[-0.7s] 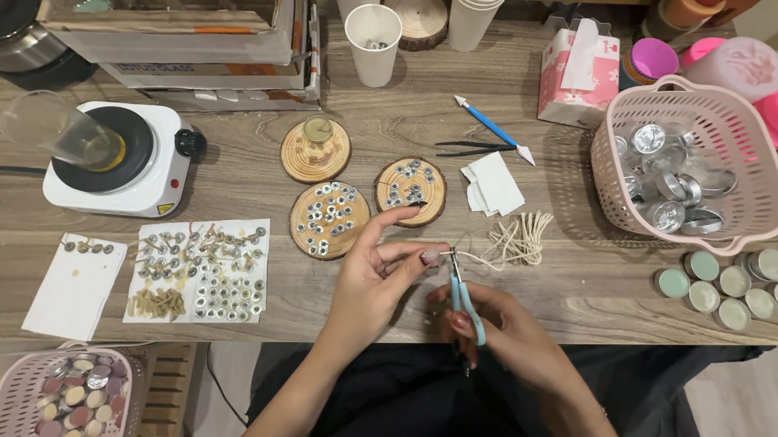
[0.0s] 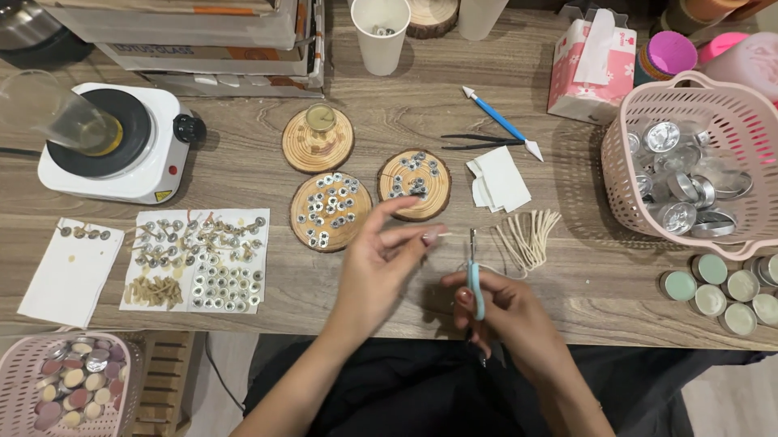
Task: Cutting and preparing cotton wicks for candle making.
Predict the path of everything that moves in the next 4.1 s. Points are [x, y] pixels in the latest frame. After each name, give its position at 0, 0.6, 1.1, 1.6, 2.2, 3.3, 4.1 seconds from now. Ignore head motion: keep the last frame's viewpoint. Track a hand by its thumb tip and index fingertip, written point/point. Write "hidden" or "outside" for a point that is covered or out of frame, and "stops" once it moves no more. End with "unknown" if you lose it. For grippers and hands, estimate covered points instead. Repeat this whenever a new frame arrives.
light blue cutting pliers: [474, 277] [602, 282] [556, 312] [558, 306] [482, 317] [505, 291] [477, 311]
bundle of cotton wick string: [528, 239] [528, 239] [530, 247] [532, 244] [526, 243] [509, 244] [510, 246]
left hand: [423, 238]/[418, 201] [403, 258]/[394, 221] [470, 270]/[467, 263] [462, 308]/[469, 282] [441, 264]/[431, 224] [395, 269]/[394, 252] [429, 245]/[426, 221]
right hand: [462, 294]/[446, 286] [587, 300]/[552, 269] [551, 327]/[521, 303] [527, 330]/[520, 281] [465, 353]/[449, 313] [494, 314]/[474, 299] [467, 329]/[451, 314]

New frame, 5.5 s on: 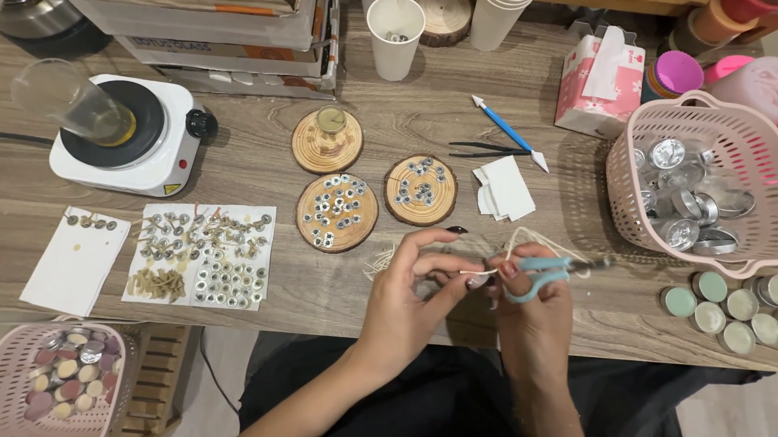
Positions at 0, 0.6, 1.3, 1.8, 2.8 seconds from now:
light blue cutting pliers: [551, 269] [479, 312] [475, 299] [491, 290] [527, 312]
bundle of cotton wick string: [531, 249] [518, 269] [516, 266] [516, 266] [507, 268]
short cut wick piece: hidden hidden [463, 257] [375, 264] hidden
left hand: [470, 280]/[454, 237] [456, 271]/[438, 232] [452, 260]/[435, 222] [373, 274]/[380, 241] [460, 314]/[458, 267]
right hand: [509, 266]/[519, 253] [474, 338]/[448, 325] [457, 316]/[448, 314] [473, 313]/[460, 306] [495, 337]/[493, 275]

